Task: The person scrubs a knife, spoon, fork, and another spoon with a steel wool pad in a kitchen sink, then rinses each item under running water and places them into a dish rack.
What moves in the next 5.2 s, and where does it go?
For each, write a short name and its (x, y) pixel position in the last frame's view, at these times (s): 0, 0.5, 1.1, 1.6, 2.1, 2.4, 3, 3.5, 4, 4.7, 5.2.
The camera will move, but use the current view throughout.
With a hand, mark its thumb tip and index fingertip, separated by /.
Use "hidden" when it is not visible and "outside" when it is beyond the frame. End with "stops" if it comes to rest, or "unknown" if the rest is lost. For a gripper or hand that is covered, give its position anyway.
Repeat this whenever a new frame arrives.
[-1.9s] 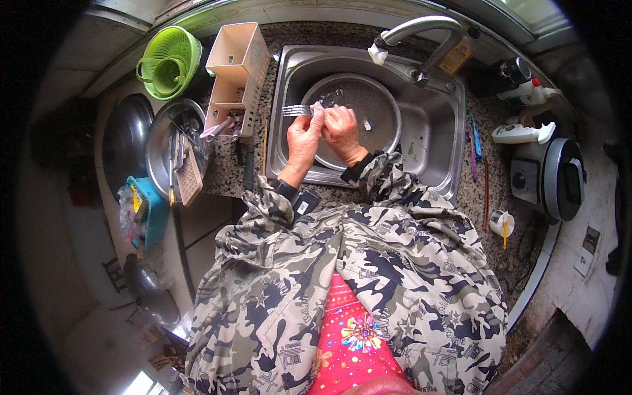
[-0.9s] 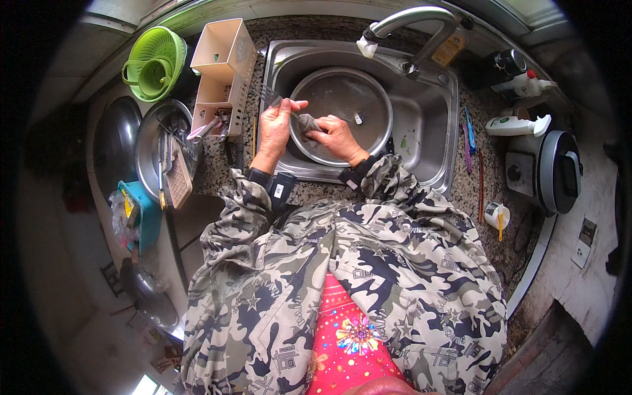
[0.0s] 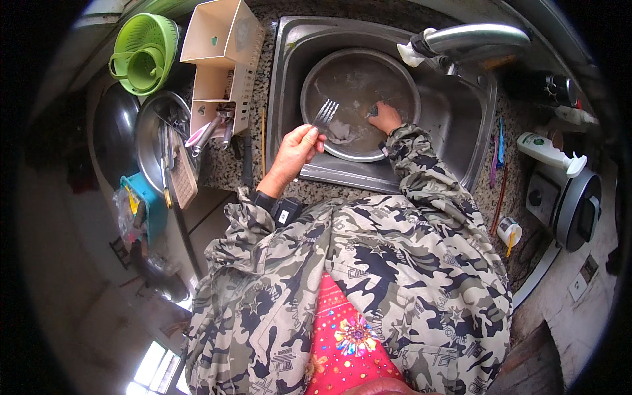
metal fork: (321, 120) (319, 120) (326, 115) (321, 120) (321, 119) (321, 118) (321, 116) (313, 112) (316, 118) (309, 92) (297, 93)
steel wool pad: (373, 111) (369, 103) (335, 90) (326, 101) (326, 105) (327, 100) (357, 81) (362, 99) (342, 123) (370, 108) (369, 106)
left hand: (315, 130)/(322, 139) (320, 121)/(323, 131) (323, 119)/(322, 129) (321, 123)/(321, 131) (320, 123)/(319, 123) (321, 121)/(323, 126) (322, 120)/(330, 124) (311, 118)/(319, 122) (320, 128)/(323, 120) (311, 115)/(321, 106) (313, 111)/(316, 107)
right hand: (374, 116)/(377, 105) (372, 115)/(367, 108) (334, 106)/(341, 87) (328, 114)/(339, 98) (323, 116)/(334, 100) (324, 107)/(339, 98) (353, 87)/(368, 81) (358, 94)/(372, 93) (347, 125)/(346, 119) (372, 108)/(374, 101) (374, 104)/(376, 98)

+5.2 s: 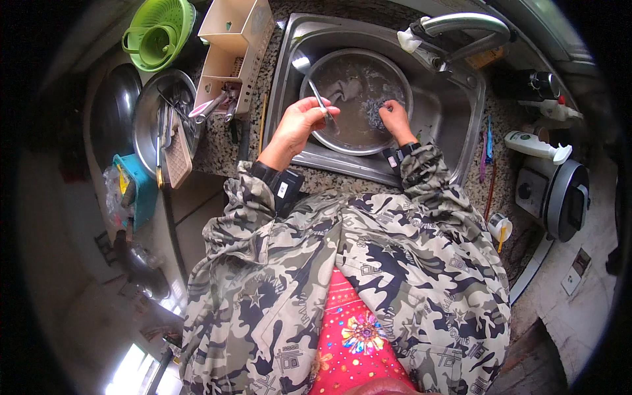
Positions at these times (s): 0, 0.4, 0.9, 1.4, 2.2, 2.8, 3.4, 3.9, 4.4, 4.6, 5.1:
metal fork: (313, 87) (284, 107) (309, 124) (312, 109) (314, 125) hidden hidden hidden hidden (315, 144) (267, 138)
steel wool pad: (376, 111) (355, 115) (359, 97) (357, 89) (319, 119) (352, 99) (340, 90) (339, 108) (338, 125) (343, 114) hidden
left hand: (326, 107)/(329, 104) (331, 109)/(331, 105) (305, 142)/(312, 117) (288, 129)/(291, 126) (312, 126)/(317, 134) (344, 133)/(339, 135) (330, 132)/(329, 132) (333, 145)/(332, 145) (329, 160)/(326, 163) (314, 157)/(317, 164) (262, 163)/(271, 171)
right hand: (381, 110)/(383, 104) (351, 112)/(352, 106) (352, 99)/(356, 88) (351, 99)/(354, 82) (319, 129)/(323, 115) (347, 107)/(353, 96) (331, 101)/(337, 87) (354, 104)/(360, 97) (340, 141)/(336, 126) (337, 117)/(346, 107) (347, 120)/(354, 98)

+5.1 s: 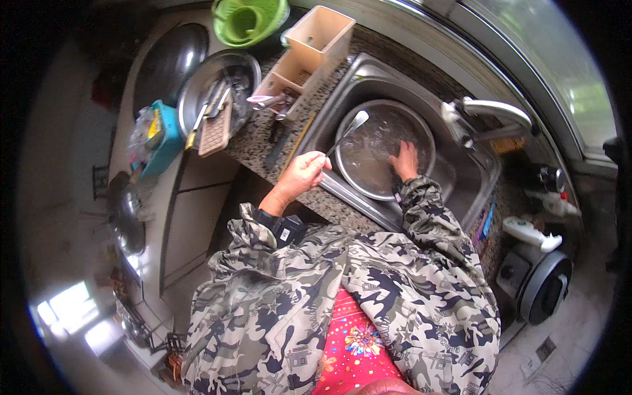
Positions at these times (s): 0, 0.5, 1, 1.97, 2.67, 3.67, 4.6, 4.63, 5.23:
metal fork: (338, 141) (187, 114) (213, 97) hidden hidden hidden hidden hidden hidden
white soup spoon: hidden hidden hidden hidden (368, 142) (364, 132) (198, 84) (199, 87) (217, 87)
left hand: (325, 159)/(329, 168) (211, 97)/(216, 90) (204, 93)/(217, 79) (238, 126)/(252, 117) (368, 147)/(364, 146) (365, 130)/(374, 145) (200, 92)/(206, 96) (202, 94)/(208, 98) (218, 105)/(211, 100)
right hand: (391, 159)/(403, 143) (377, 171)/(382, 164) (398, 138)/(414, 131) (363, 174)/(362, 177) (381, 153)/(374, 162) (369, 153)/(363, 168) (391, 169)/(393, 167) (393, 168)/(396, 165) (365, 179)/(367, 178)

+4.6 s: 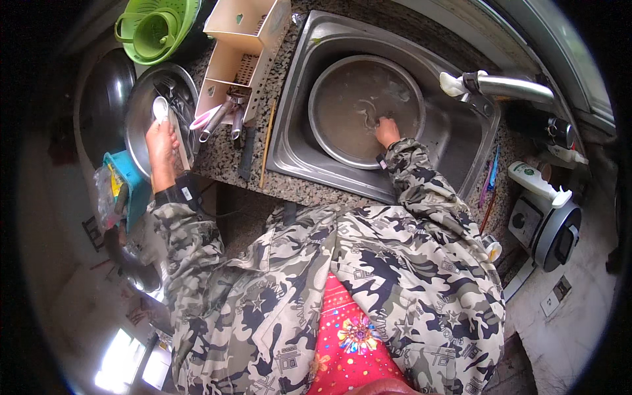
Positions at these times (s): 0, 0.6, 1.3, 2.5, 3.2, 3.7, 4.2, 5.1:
grey dishcloth: hidden hidden (374, 143) (375, 129) (375, 129) (375, 129) (394, 124) (363, 141)
white soup spoon: (161, 111) (179, 104) hidden hidden hidden hidden hidden hidden
pale long-handled spoon: hidden hidden (358, 141) (338, 152) (337, 148) (335, 154) (183, 148) (192, 124)
left hand: (165, 116)/(172, 117) (185, 120)/(178, 117) (209, 119)/(216, 106) (333, 152)/(334, 145) (338, 162)/(336, 174) (333, 162)/(329, 177) (188, 160)/(197, 170) (186, 132)/(184, 131)
right hand: (376, 126)/(378, 122) (351, 145)/(353, 143) (374, 153)/(366, 155) (349, 155)/(343, 162) (340, 152)/(337, 162) (336, 133)/(335, 139) (390, 123)/(406, 115) (365, 124)/(358, 129)

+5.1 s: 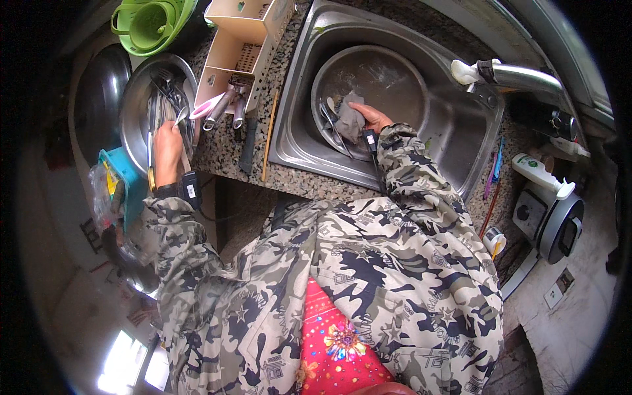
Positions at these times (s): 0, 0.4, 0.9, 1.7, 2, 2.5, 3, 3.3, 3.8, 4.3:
grey dishcloth: (349, 119) (357, 120) (347, 97) (361, 101) (325, 112) (329, 109) (341, 106) (357, 109) (351, 97) (343, 87)
steel wool pad: hidden (352, 103) (336, 86) (349, 101) hidden hidden hidden hidden hidden hidden
small white plastic spoon: (331, 106) (343, 98) (323, 84) (321, 106) (325, 110) (332, 117) (333, 111) (328, 94) (336, 61) (347, 79)
small yellow plastic utensil: hidden (348, 92) (332, 73) hidden hidden hidden hidden hidden hidden hidden
left hand: (175, 125)/(173, 124) (142, 143)/(143, 136) (331, 90)/(335, 93) (320, 115)/(326, 117) (323, 120)/(328, 127) (327, 122)/(331, 132) (329, 116)/(331, 127) (321, 104)/(328, 110) (329, 71)/(330, 77) (336, 92)/(337, 103)
right hand: (350, 104)/(344, 109) (365, 100)/(355, 103) (349, 86)/(340, 88) (362, 97)/(363, 96) (333, 103)/(327, 102) (336, 112)/(333, 104) (341, 110)/(345, 109) (380, 97)/(387, 92) (368, 85)/(364, 83) (348, 96)/(346, 84)

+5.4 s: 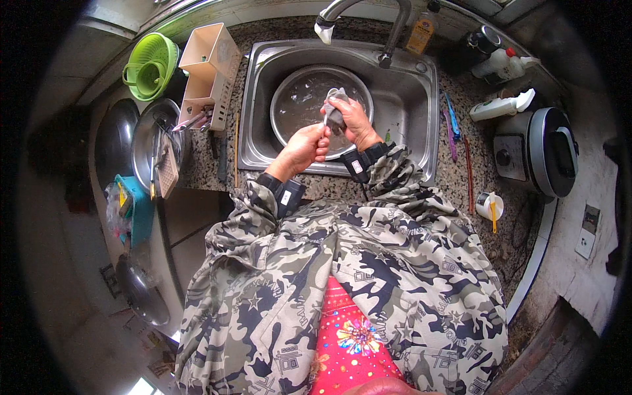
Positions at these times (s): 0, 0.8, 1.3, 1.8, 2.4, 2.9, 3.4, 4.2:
grey dishcloth: (335, 112) (313, 118) (320, 123) (363, 125) (383, 125) (383, 125) (383, 125) hidden
small white plastic spoon: (327, 118) (303, 111) (274, 118) (171, 172) (181, 134) hidden hidden hidden
left hand: (324, 124)/(327, 135) (302, 109)/(307, 113) (255, 111)/(264, 114) (163, 152)/(163, 144) (176, 129)/(170, 118) (124, 177)/(121, 159) (273, 165)/(281, 156) (300, 167)/(309, 162)
right hand: (332, 99)/(326, 101) (307, 122)/(303, 122) (317, 125)/(314, 127) (365, 116)/(368, 104) (371, 86)/(383, 76) (340, 108)/(340, 105) (334, 118)/(333, 121) (383, 82)/(381, 77)

